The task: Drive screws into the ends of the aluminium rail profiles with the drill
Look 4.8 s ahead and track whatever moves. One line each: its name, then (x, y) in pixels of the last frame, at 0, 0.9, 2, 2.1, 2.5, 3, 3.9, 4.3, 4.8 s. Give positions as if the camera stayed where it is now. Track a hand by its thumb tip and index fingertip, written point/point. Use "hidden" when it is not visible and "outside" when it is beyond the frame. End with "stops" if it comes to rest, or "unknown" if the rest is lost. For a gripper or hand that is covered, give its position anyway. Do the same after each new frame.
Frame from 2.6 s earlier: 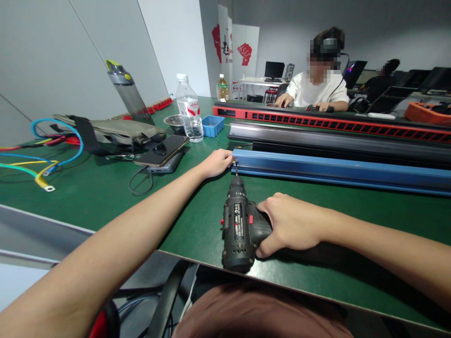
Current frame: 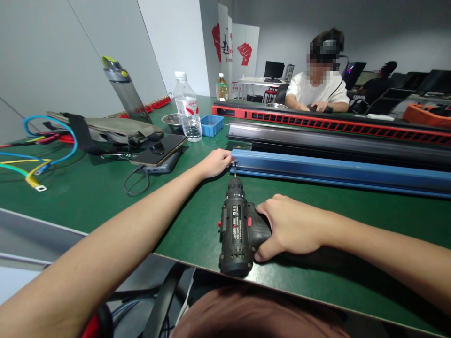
right hand: (258, 265)/(268, 239) (257, 264)/(267, 239) (257, 264)/(266, 239) (258, 264)/(266, 239) (256, 264)/(267, 239) (256, 260)/(264, 232) (225, 297)/(225, 215) stops

